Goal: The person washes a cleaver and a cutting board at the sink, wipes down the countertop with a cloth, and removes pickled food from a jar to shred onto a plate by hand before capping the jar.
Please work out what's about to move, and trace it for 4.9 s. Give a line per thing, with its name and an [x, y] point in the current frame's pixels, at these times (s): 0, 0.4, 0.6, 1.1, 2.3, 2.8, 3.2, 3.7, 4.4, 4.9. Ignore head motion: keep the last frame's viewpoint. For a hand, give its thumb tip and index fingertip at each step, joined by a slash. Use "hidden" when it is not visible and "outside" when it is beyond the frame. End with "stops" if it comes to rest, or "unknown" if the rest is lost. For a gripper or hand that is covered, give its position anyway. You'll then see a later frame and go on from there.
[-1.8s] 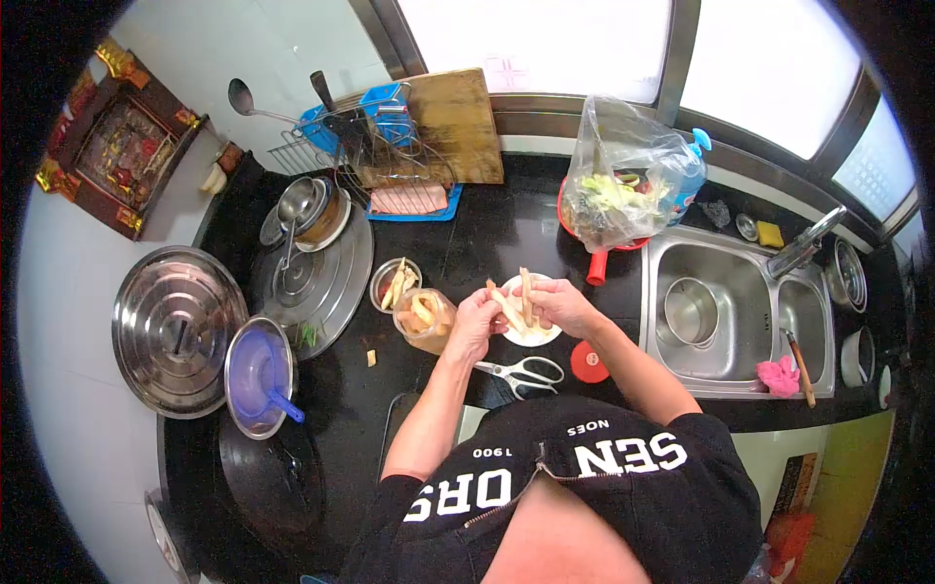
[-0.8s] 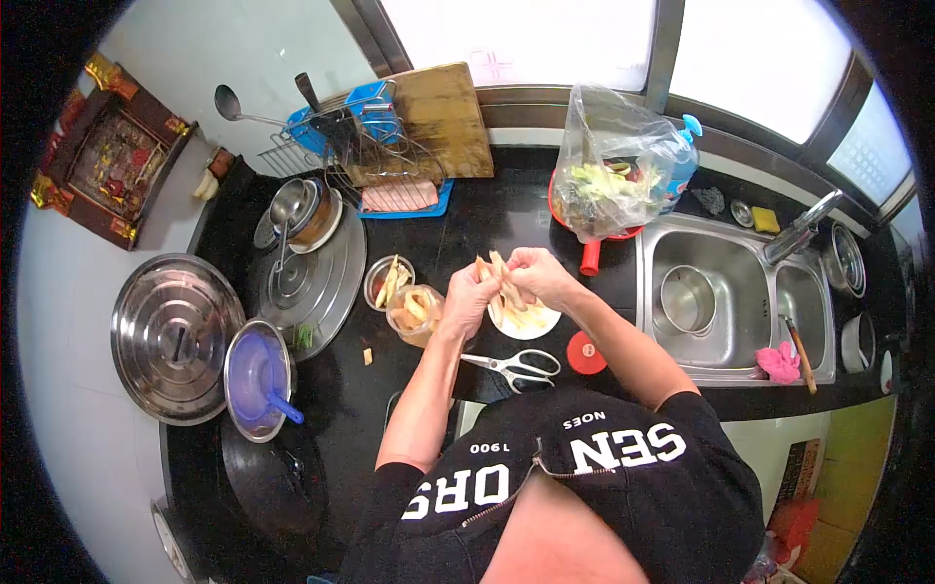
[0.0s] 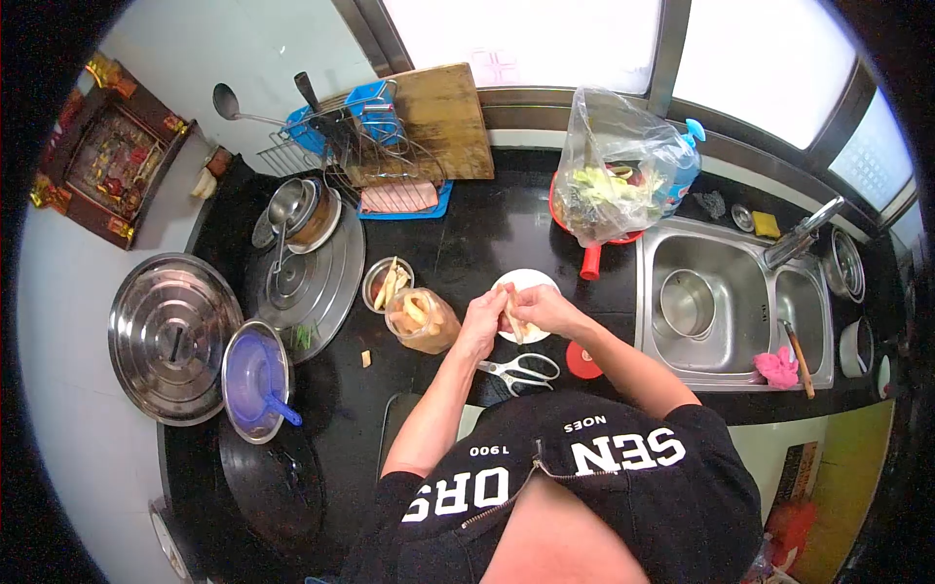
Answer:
tan pickled bamboo shoot piece: [513, 311] [513, 310] [514, 316] [488, 305] hidden hidden hidden hidden hidden hidden
long yellow pickled bamboo shoot piece: hidden hidden hidden hidden hidden hidden [420, 318] [417, 318] [497, 293] [615, 308]
left hand: [508, 291]/[519, 293] [515, 310]/[515, 311] [517, 317]/[518, 317] [494, 307]/[500, 308] [416, 315]/[422, 307] [412, 325]/[421, 306] [414, 320]/[423, 303] [409, 322]/[416, 306] [481, 300]/[484, 310] [617, 305]/[619, 294]
right hand: [518, 313]/[520, 318] [521, 313]/[524, 315] [519, 318]/[523, 319] [557, 287]/[556, 292] [552, 299]/[554, 301] [550, 301]/[551, 305] [548, 304]/[550, 309] [548, 306]/[550, 313] [524, 295]/[513, 296] [634, 284]/[631, 303]

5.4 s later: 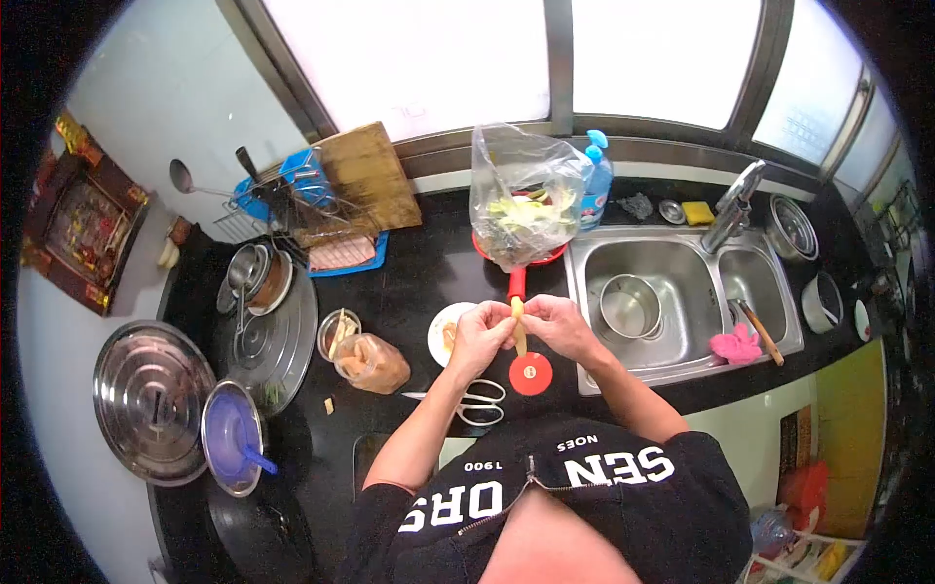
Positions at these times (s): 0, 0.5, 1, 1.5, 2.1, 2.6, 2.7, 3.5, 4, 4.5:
long yellow pickled bamboo shoot piece: [519, 323] [491, 338] [462, 339] [459, 341] [454, 343] [419, 337] [420, 337] [443, 329] [443, 329] [446, 344]
left hand: [517, 317]/[517, 313] [491, 338]/[489, 336] [469, 346]/[459, 344] [453, 328]/[458, 331] [449, 333]/[453, 334] [404, 333]/[406, 328] [408, 333]/[411, 327] [448, 337]/[450, 339] [452, 343]/[452, 342] [430, 338]/[436, 336]
right hand: [525, 316]/[525, 315] [499, 339]/[506, 333] [473, 345]/[473, 346] [469, 325]/[463, 332] [457, 334]/[452, 339] [499, 285]/[498, 290] [486, 301]/[488, 304] [457, 341]/[460, 334] [453, 348]/[461, 340] [478, 317]/[471, 324]

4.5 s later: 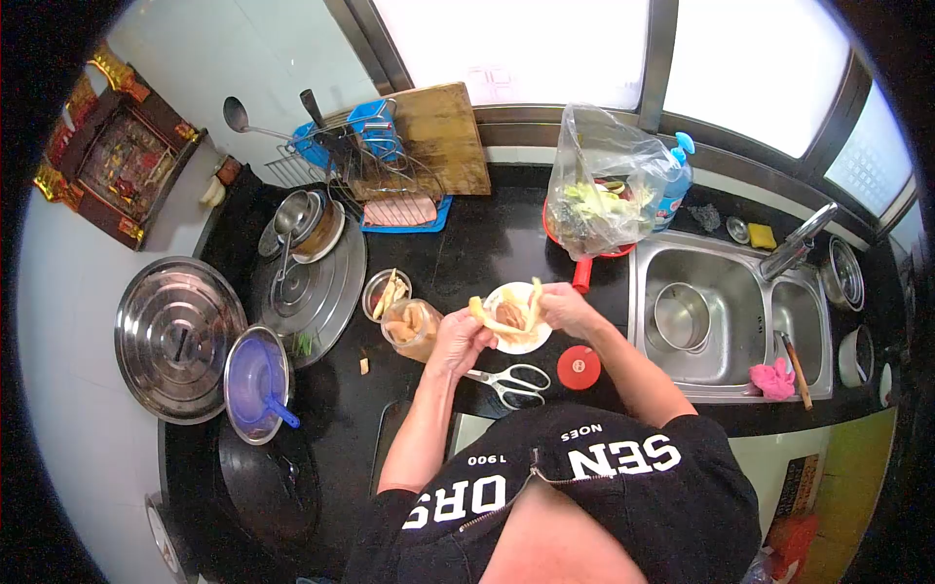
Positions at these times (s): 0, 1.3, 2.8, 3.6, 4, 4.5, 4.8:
short pale pickled bamboo shoot piece: hidden hidden hidden [384, 312] [386, 313] [489, 301] [518, 305]
left hand: [490, 317]/[496, 315] [413, 340]/[416, 338] [413, 327]/[406, 318] [380, 316]/[376, 315] [378, 303]/[382, 311] [476, 291]/[483, 292] [513, 304]/[515, 299]
right hand: [540, 302]/[532, 307] [542, 315]/[546, 319] [523, 316]/[529, 324] [502, 320]/[506, 329] [490, 323]/[494, 331] [505, 300]/[499, 293] [534, 302]/[532, 294]

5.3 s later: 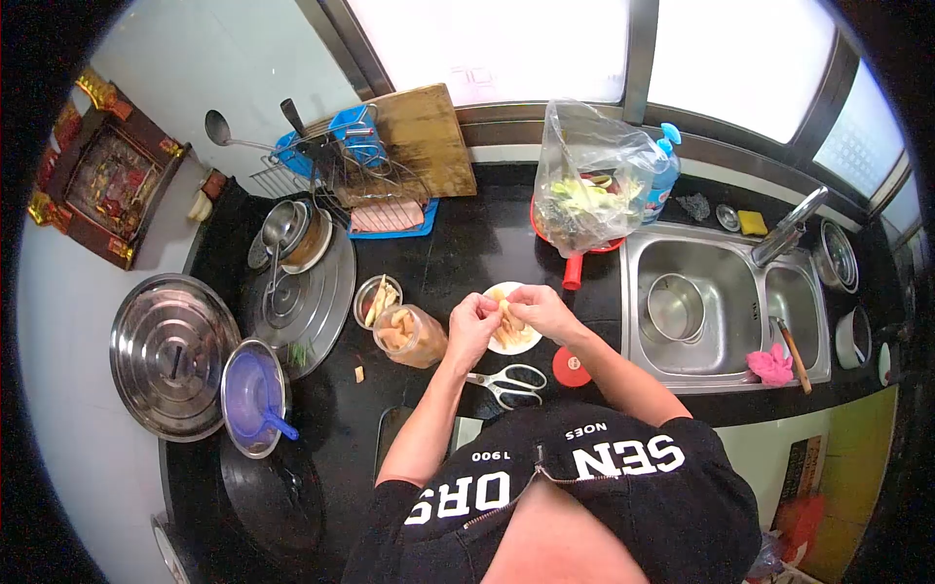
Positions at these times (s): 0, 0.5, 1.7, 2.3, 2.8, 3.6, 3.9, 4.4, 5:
short pale pickled bamboo shoot piece: [503, 307] [499, 317] [511, 311] [508, 314] [506, 319] [503, 320] [503, 325] [501, 334] [498, 322]
left hand: [503, 312]/[499, 310] [496, 324]/[491, 320] [514, 313]/[515, 311] [500, 313]/[500, 314] [490, 315]/[497, 308] [497, 316]/[499, 315] [499, 324]/[501, 321] [504, 335]/[502, 334] [481, 317]/[483, 316]
right hand: [515, 309]/[510, 306] [540, 273]/[534, 277] [521, 308]/[519, 313] [531, 309]/[529, 316] [525, 316]/[521, 309] [517, 318]/[522, 329] [516, 322]/[519, 331] [510, 338]/[519, 337] [538, 299]/[530, 307]

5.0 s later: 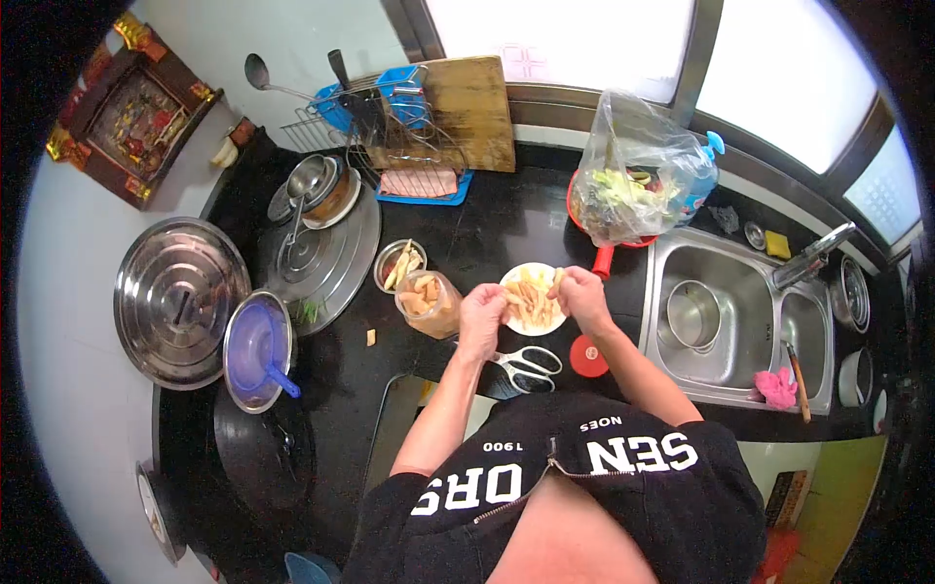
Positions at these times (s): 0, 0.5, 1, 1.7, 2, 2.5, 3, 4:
red jar lid: [589, 356] [580, 355] [501, 299] [388, 298] [392, 299] [393, 296] [396, 288] [402, 287]
left hand: [510, 292]/[511, 292] [511, 316]/[511, 308] [433, 343]/[418, 337] [440, 321]/[405, 280] [445, 322]/[408, 281] [447, 321]/[413, 276] [446, 313]/[407, 280] [448, 308]/[403, 281]
right hand: [568, 282]/[559, 289] [578, 377]/[582, 324] [513, 318]/[508, 270] [406, 316]/[386, 283] [414, 322]/[382, 290] [414, 318]/[384, 300] [403, 333]/[426, 286] [397, 296]/[404, 277]

